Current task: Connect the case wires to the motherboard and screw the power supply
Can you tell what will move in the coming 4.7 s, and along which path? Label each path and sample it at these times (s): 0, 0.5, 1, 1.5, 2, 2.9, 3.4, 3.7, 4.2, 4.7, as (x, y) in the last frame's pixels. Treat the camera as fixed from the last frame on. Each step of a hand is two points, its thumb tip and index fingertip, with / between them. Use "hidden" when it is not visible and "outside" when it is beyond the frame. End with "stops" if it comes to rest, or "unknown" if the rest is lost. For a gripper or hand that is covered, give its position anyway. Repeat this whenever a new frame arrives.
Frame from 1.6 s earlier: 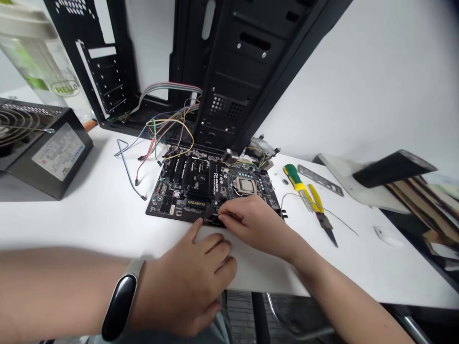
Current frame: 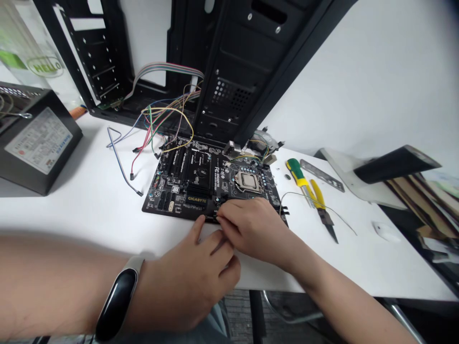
thin green-yellow wire with black connector: (286, 194) (286, 193) (293, 191) (306, 195) (300, 194) (296, 192) stops
left hand: (221, 292)/(236, 262) (220, 289)/(235, 261) (220, 294)/(232, 262) (221, 293)/(231, 263) (221, 293)/(230, 263) (221, 293)/(232, 259) (226, 288)/(234, 259) (224, 291)/(235, 259) (227, 283)/(232, 259) (227, 287)/(232, 259)
right hand: (220, 215)/(223, 223) (222, 216)/(227, 226) (220, 214)/(216, 218) (235, 211)/(224, 210) (222, 213)/(218, 218) (222, 212)/(214, 211) (238, 196)/(227, 186) (223, 204)/(211, 193) (224, 204)/(213, 194) (222, 205)/(216, 197)

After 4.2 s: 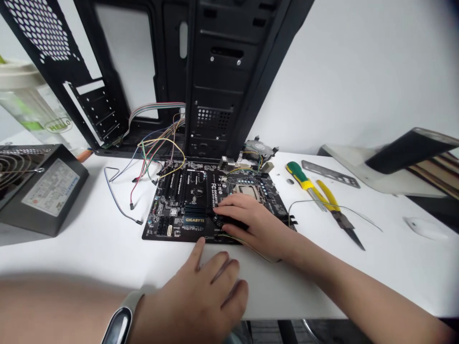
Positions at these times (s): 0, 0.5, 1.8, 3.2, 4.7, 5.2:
left hand: (237, 317)/(241, 285) (238, 321)/(241, 285) (217, 255)/(227, 227) (216, 257)/(229, 229) stops
right hand: (222, 224)/(210, 214) (221, 225)/(214, 217) (284, 195)/(297, 208) (274, 203)/(306, 219) (293, 181)/(288, 183) (280, 181)/(278, 176)

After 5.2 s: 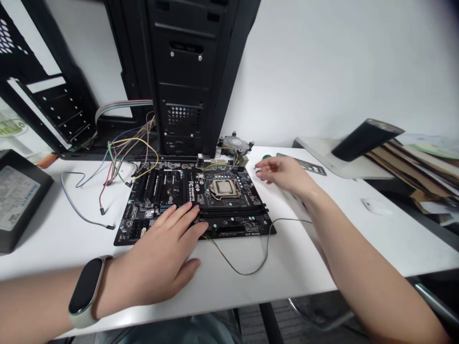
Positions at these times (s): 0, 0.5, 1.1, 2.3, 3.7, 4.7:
silver coin cell battery: (258, 170) (237, 182) (208, 179) hidden hidden hidden
left hand: (194, 254)/(204, 227) (196, 255)/(205, 227) (200, 257)/(206, 227) (201, 258)/(206, 231) (161, 189)/(164, 190) (166, 189)/(166, 194)
right hand: (256, 174)/(254, 169) (235, 188)/(235, 177) (216, 182)/(213, 181) (177, 185)/(168, 191) (188, 176)/(179, 184) (181, 198)/(173, 198)

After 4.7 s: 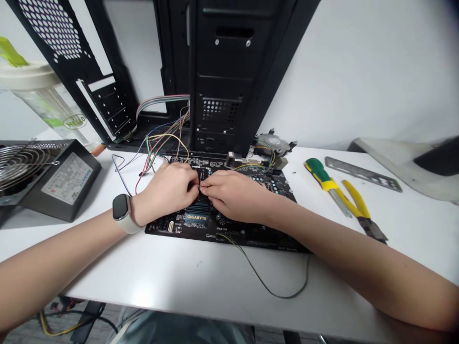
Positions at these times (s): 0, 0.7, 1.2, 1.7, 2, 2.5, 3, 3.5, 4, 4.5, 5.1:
left hand: (194, 184)/(193, 189) (197, 185)/(194, 189) (236, 256)/(218, 271) (226, 317)/(201, 323) (226, 300)/(217, 298) (223, 293)/(218, 289) (227, 298)/(218, 289) (227, 299)/(219, 290) (224, 281)/(221, 285) (224, 282)/(223, 284) (224, 281)/(217, 287)
right hand: (208, 196)/(199, 194) (209, 196)/(203, 197) (211, 196)/(200, 196) (211, 191)/(202, 194) (203, 187)/(200, 190) stops

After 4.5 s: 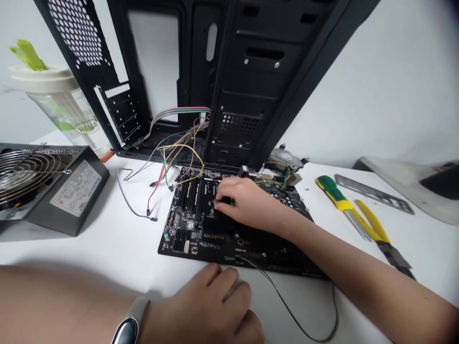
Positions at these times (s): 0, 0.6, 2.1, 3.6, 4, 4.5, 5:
left hand: (247, 316)/(246, 318) (247, 314)/(239, 322) (249, 325)/(239, 323) (244, 318)/(241, 299) outside/(244, 298) outside/(246, 297) outside/(245, 298)
right hand: (216, 205)/(217, 207) (216, 205)/(217, 209) (215, 205)/(215, 208) (221, 194)/(214, 196) (204, 197)/(198, 195) (203, 205)/(195, 198) (190, 228)/(195, 207)

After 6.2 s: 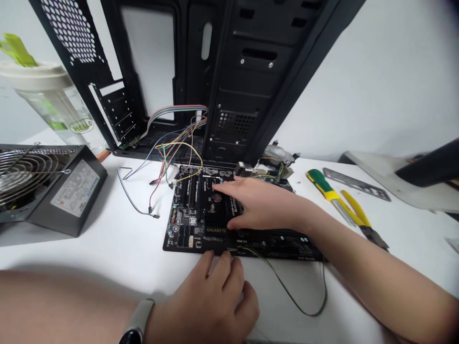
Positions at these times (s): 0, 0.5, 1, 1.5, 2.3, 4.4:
blue-white case wire with black connector: (123, 189) (123, 189) (123, 189) (123, 189) (123, 189) (150, 186)
left hand: (259, 338)/(246, 287) (252, 341)/(247, 286) (251, 340)/(247, 284) outside/(242, 290) unknown
right hand: (230, 225)/(210, 188) (229, 221)/(212, 191) (228, 223)/(213, 196) (228, 217)/(216, 193) (282, 271)/(288, 295) unknown

